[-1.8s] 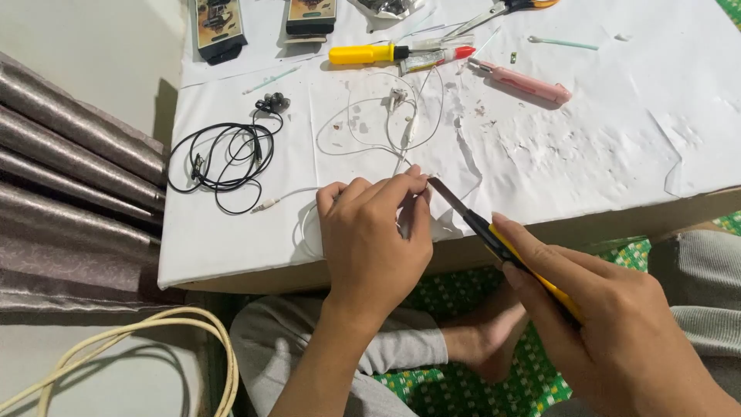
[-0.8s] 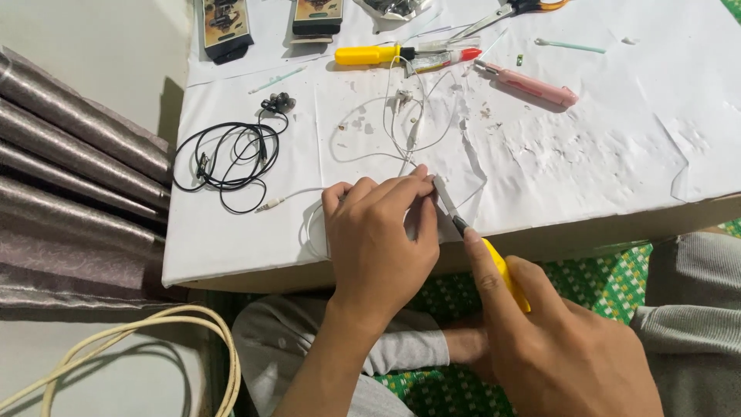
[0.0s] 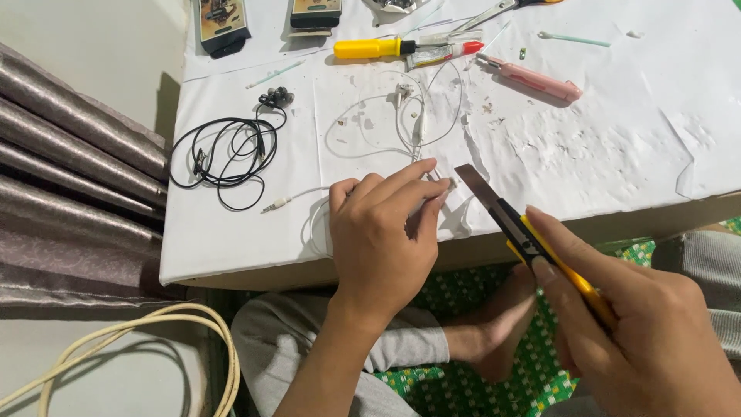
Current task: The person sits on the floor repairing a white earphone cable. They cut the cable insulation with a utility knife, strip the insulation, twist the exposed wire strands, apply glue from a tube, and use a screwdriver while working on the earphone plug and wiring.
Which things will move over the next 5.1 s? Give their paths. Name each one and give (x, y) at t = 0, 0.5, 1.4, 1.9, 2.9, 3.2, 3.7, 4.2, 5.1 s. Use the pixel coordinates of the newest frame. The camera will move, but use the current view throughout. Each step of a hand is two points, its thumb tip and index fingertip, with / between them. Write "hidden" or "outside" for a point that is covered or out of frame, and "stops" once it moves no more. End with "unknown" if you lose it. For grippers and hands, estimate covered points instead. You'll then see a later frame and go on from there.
yellow and black utility knife: (535, 249) (512, 251) (499, 230) (502, 246) (719, 74) (667, 45) (586, 134) (576, 133) (561, 135)
white earphones with cable: (399, 155) (401, 155) (404, 155) (408, 153) (454, 162) (437, 138) (448, 117) (448, 119) (454, 130)
left hand: (437, 200)/(443, 192) (434, 202)/(440, 194) (435, 201)/(441, 192) (434, 201)/(436, 191) (481, 93)/(482, 83) (480, 28)/(484, 40) (464, 56)/(461, 58) (465, 57)/(465, 59) (483, 66)/(470, 70)
right hand: (555, 287)/(540, 227) (538, 303)/(519, 230) (536, 294)/(510, 222) (491, 326)/(491, 230) (616, 149)/(592, 151) (598, 77)/(588, 149) (574, 181)/(567, 203) (563, 177)/(566, 208) (557, 187)/(566, 190)

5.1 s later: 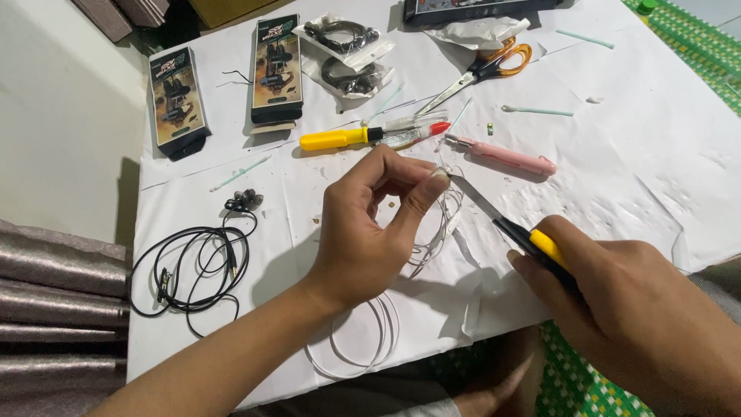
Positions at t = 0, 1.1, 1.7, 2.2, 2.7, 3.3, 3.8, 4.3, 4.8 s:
yellow and black utility knife: (529, 241) (609, 149) stops
yellow-handled screwdriver: (353, 137) (332, 150) (727, 167) (659, 214) (674, 226) (646, 235) (637, 275) (613, 277) (609, 256)
white earphones with cable: (424, 249) (405, 265) (405, 271) (447, 264) (457, 261) (456, 263) (452, 258) (448, 250) (438, 245)
left hand: (444, 188)/(432, 189) (397, 187)/(436, 210) (414, 194)/(430, 159) (473, 235)/(493, 202) (480, 243)/(495, 207) (478, 242)/(495, 213) (475, 239)/(491, 210) (468, 228)/(480, 206) (476, 236)/(480, 188)
right hand: (534, 277)/(544, 279) (354, 155)/(344, 138) (651, 135)/(664, 144) (609, 231)/(603, 202) (624, 254)/(605, 203) (599, 259)/(579, 212) (592, 299)/(561, 239) (571, 286)/(537, 238) (595, 279)/(550, 218)

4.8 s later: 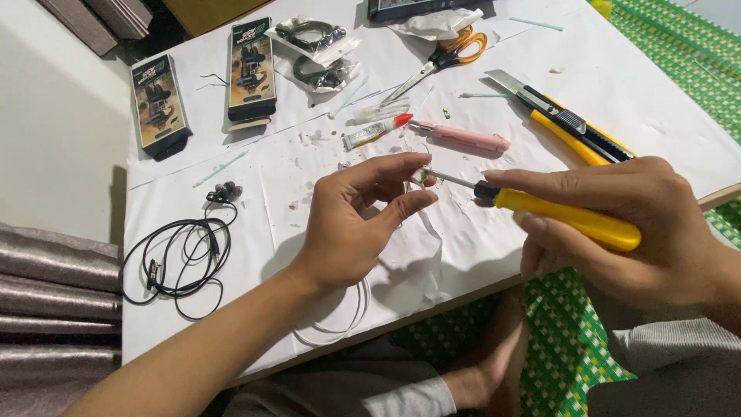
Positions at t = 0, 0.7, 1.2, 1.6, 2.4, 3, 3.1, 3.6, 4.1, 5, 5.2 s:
yellow-handled screwdriver: (535, 206) (522, 222) (541, 302) (529, 345) outside outside hidden hidden hidden hidden hidden
white earphones with cable: (399, 214) (409, 226) (359, 306) (314, 370) outside hidden hidden hidden hidden hidden hidden
left hand: (431, 204)/(434, 161) (450, 209)/(448, 169) (487, 320)/(475, 283) outside/(429, 393) outside unknown
right hand: (536, 233)/(494, 182) (527, 242)/(516, 255) (546, 342)/(567, 335) (543, 382)/(562, 373) outside outside unknown

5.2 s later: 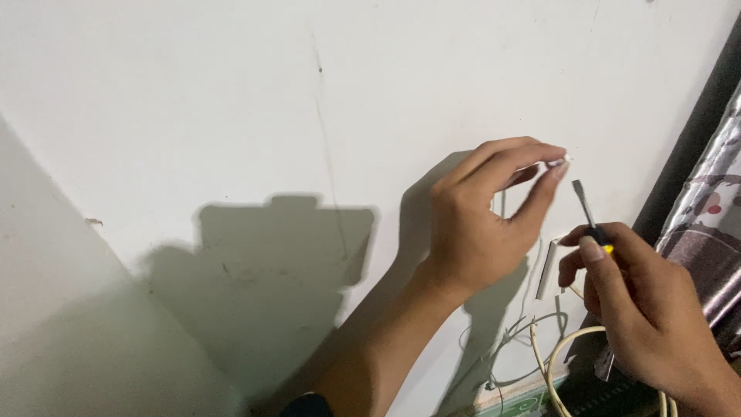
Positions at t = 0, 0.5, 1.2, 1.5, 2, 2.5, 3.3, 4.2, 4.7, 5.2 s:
yellow-handled screwdriver: (604, 246) outside outside outside outside outside outside outside outside outside
white earphones with cable: (515, 313) (651, 327) outside outside outside outside outside outside outside outside
left hand: (557, 172)/(557, 156) (712, 208)/(707, 155) outside outside outside outside outside outside outside outside
right hand: (590, 250)/(569, 251) outside/(726, 271) outside outside outside outside outside outside outside outside

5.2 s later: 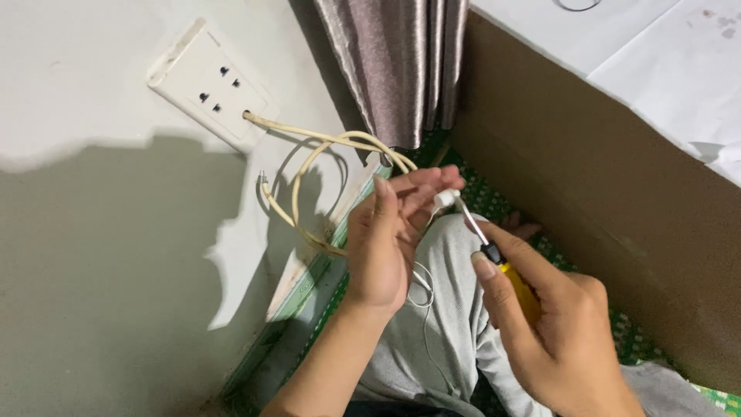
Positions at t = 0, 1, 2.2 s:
yellow-handled screwdriver: (505, 268) (56, 192) (592, 116)
white earphones with cable: (424, 284) outside (373, 354)
left hand: (380, 186)/(432, 178) outside (397, 321)/(393, 325)
right hand: (485, 276)/(481, 239) (63, 203)/(45, 167) (570, 112)/(616, 68)

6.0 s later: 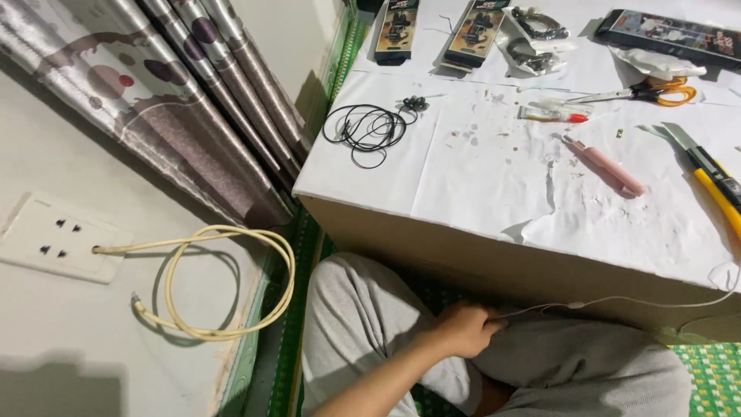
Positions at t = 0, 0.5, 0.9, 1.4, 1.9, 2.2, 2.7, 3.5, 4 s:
yellow-handled screwdriver: hidden hidden hidden (640, 230) outside outside (566, 62) (568, 70) (575, 71)
white earphones with cable: (575, 305) (553, 269) (435, 223) (499, 265) outside (460, 110) (507, 85) (518, 85) (527, 76)
left hand: (496, 327)/(493, 331) (471, 232)/(492, 243) (451, 152)/(512, 121) (472, 68)/(526, 54) outside outside outside (530, 89)/(521, 74) (528, 80)/(531, 72)

